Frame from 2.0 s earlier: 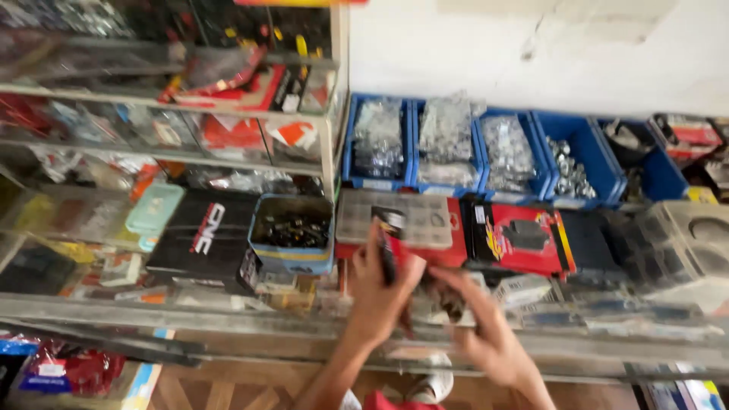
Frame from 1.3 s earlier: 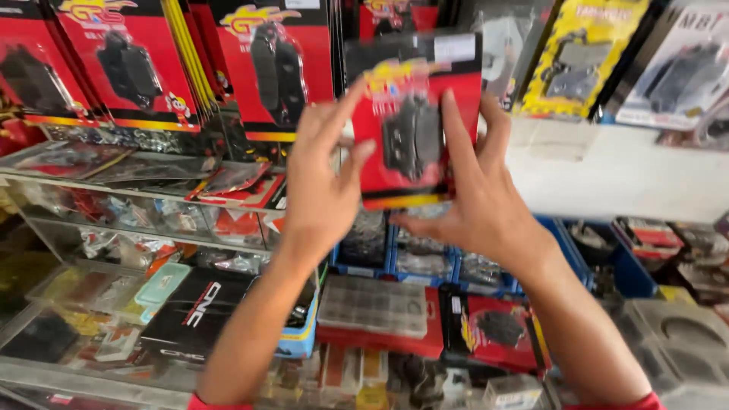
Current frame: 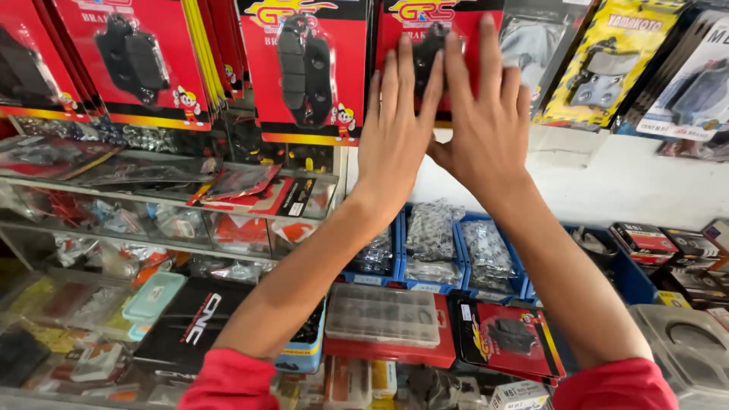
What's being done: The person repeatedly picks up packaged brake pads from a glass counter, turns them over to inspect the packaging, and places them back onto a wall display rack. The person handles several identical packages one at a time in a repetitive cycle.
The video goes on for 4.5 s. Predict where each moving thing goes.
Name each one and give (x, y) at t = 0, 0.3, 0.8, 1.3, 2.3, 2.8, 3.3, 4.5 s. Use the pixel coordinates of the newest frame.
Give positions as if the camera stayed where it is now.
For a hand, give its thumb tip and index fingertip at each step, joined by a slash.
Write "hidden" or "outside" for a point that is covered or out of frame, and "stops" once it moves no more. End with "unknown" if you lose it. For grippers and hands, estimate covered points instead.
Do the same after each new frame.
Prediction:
red brake pad package: (435, 51) (428, 47) (422, 42) (415, 99) hidden hidden hidden hidden
red brake pad package: (507, 337) (507, 337) (507, 337) (507, 337) (525, 342) (447, 331) (387, 406) (368, 373)
dark cleaning rag: (427, 391) (427, 391) (427, 391) (427, 391) (427, 391) (433, 396) (439, 403) outside
left hand: (419, 109)/(436, 51) (416, 76)/(426, 25) (411, 62)/(419, 14) (450, 166)/(445, 132) (486, 363)/(502, 320) (453, 328)/(460, 337) outside (350, 385)/(354, 358)
right hand: (432, 122)/(456, 35) (422, 91)/(445, 18) (421, 49)/outside (437, 144)/(432, 118) (534, 393)/(532, 330) (464, 392)/(482, 344) (438, 407)/(432, 384) outside

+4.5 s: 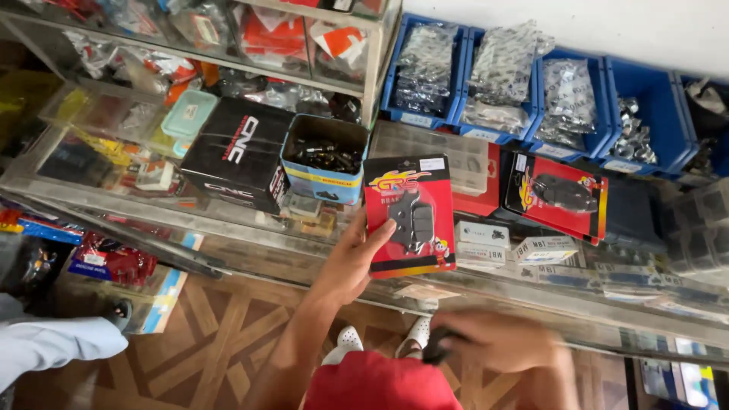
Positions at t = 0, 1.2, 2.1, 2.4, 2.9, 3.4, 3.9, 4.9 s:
red brake pad package: (409, 216) (526, 153) (491, 174) (491, 175) (488, 178) (476, 144) (494, 151) (492, 142)
dark cleaning rag: (442, 344) (504, 212) (504, 145) (489, 146) (472, 141) (473, 204) (485, 176) (503, 177)
left hand: (390, 226)/(395, 201) (479, 168)/(477, 155) (452, 190)/(460, 185) (462, 185)/(467, 178) (460, 179)/(459, 177) (442, 149)/(435, 141) (452, 165)/(454, 145) (456, 164)/(450, 150)
right hand: (448, 341)/(438, 335) (546, 213)/(545, 199) (529, 144)/(540, 120) (513, 151)/(511, 133) (483, 143)/(492, 131) (489, 199)/(493, 190) (504, 167)/(506, 149) (528, 170)/(541, 160)

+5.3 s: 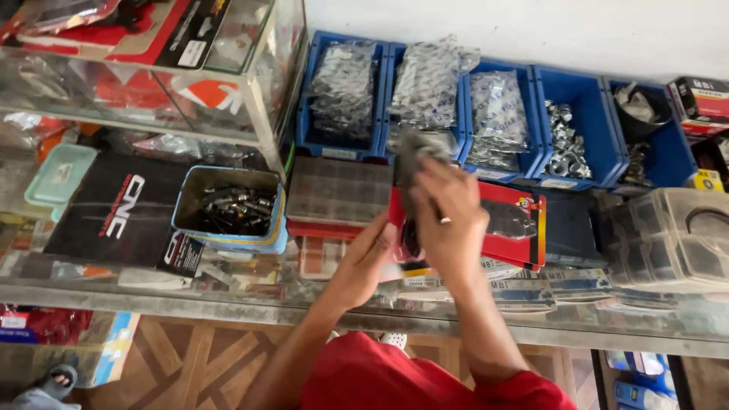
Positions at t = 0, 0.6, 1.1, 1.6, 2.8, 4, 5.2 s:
red brake pad package: (408, 216) (409, 215) (397, 202) (407, 200) (372, 212) (381, 252) (395, 113)
dark cleaning rag: (415, 165) (437, 183) (422, 196) (465, 224) (386, 245) (465, 273) (485, 179)
left hand: (396, 227)/(414, 208) (380, 224)/(390, 200) (366, 218)/(375, 192) (378, 200)/(371, 172) (329, 195)/(371, 181) (419, 287)/(362, 206) (470, 176)/(320, 28)
right hand: (411, 188)/(411, 177) (444, 201)/(437, 189) (418, 213)/(415, 207) (459, 225)/(453, 203) (359, 324)/(381, 246) (505, 267)/(478, 242) (469, 196)/(487, 163)

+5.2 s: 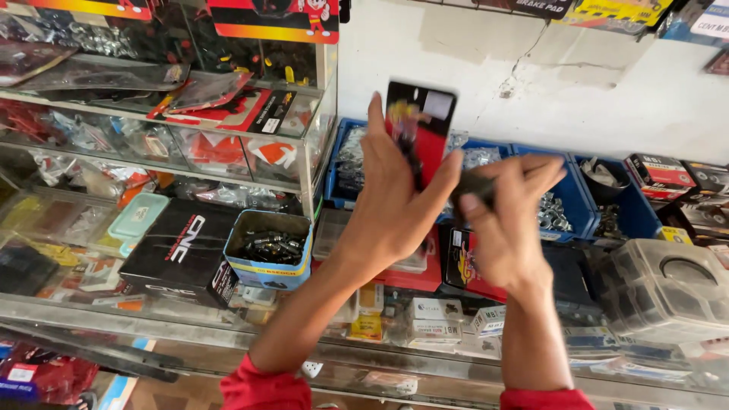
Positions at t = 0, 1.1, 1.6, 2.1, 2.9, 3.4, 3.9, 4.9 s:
red brake pad package: (417, 139) outside outside outside outside hidden hidden hidden
red brake pad package: (473, 264) (473, 264) (473, 264) (473, 264) (473, 264) (473, 264) (506, 264) (481, 266)
dark cleaning rag: (473, 194) (492, 58) (496, 50) (487, 25) (500, 141) (506, 198) (538, 323) (531, 238)
left hand: (459, 166)/(377, 102) outside outside outside outside (474, 106)/(472, 69) (468, 288)/(475, 277) (460, 263)/(468, 254)
right hand: (464, 206)/(473, 183) outside outside outside outside (510, 125)/(503, 109) (507, 299)/(504, 247) (539, 234)/(533, 223)

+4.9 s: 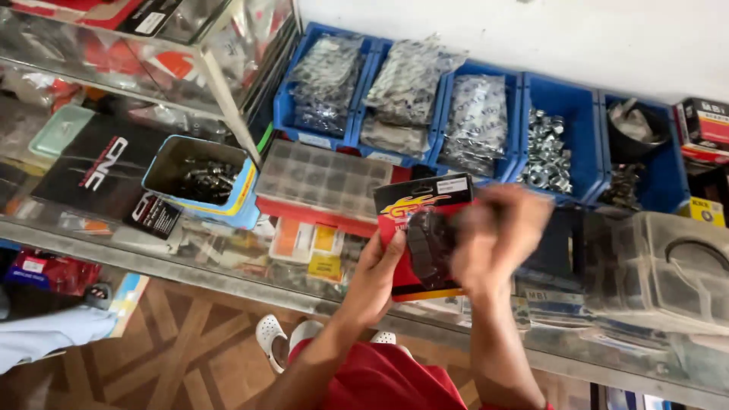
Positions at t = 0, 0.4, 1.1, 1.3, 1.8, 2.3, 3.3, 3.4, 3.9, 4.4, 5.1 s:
red brake pad package: (426, 239) (368, 221) (289, 227) (274, 221) (301, 252) (295, 213) (422, 254) (417, 235) (406, 234) (401, 264) (324, 255)
dark cleaning rag: (469, 225) (390, 262) (310, 195) (285, 220) (298, 192) (264, 264) (408, 224) (396, 261) (440, 279) (413, 217) (346, 201)
left hand: (395, 237)/(411, 224) (339, 214)/(356, 203) (261, 214)/(281, 220) (238, 204)/(264, 209) (272, 234)/(304, 223) (256, 204)/(282, 189) (379, 246)/(398, 240) (360, 216)/(398, 215) (370, 231)/(377, 216) (381, 257)/(398, 243) (300, 234)/(325, 241)
right hand: (481, 221)/(477, 205) (400, 279)/(385, 246) (316, 216)/(307, 198) (290, 240)/(283, 225) (291, 209)/(296, 198) (267, 288)/(263, 265) (405, 231)/(409, 222) (392, 268)/(396, 254) (437, 289)/(446, 279) (416, 218)/(416, 202) (349, 205)/(349, 190)

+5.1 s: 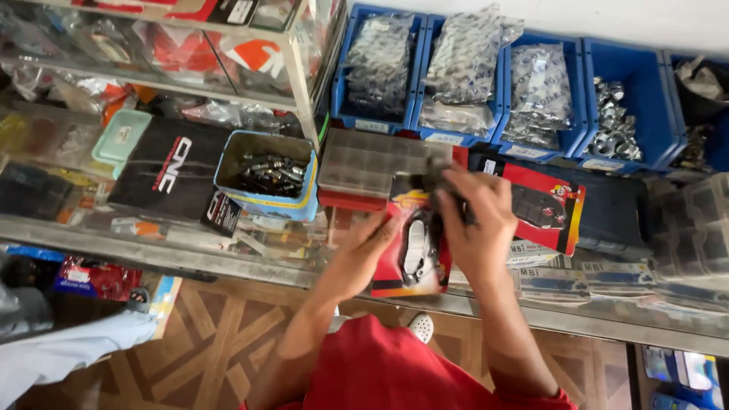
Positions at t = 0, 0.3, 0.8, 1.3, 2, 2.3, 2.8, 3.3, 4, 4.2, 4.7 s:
red brake pad package: (412, 239) (387, 216) (386, 211) (403, 207) (416, 232) (415, 236) (423, 207) (426, 177) outside outside hidden
dark cleaning rag: (442, 184) (398, 249) (406, 246) (479, 233) (445, 196) (430, 182) (467, 167) (431, 173) outside outside hidden
left hand: (395, 220)/(412, 225) (360, 207)/(376, 192) (356, 196)/(369, 184) (377, 192)/(378, 170) (384, 223)/(422, 212) (391, 216)/(444, 206) (389, 209)/(398, 191) (405, 163)/(444, 150) outside unknown
right hand: (443, 188)/(447, 174) (395, 260)/(394, 249) (408, 257)/(404, 247) (490, 239)/(488, 229) (444, 225)/(452, 184) (425, 218)/(420, 187) (469, 186)/(466, 159) (433, 198)/(420, 169) outside outside unknown

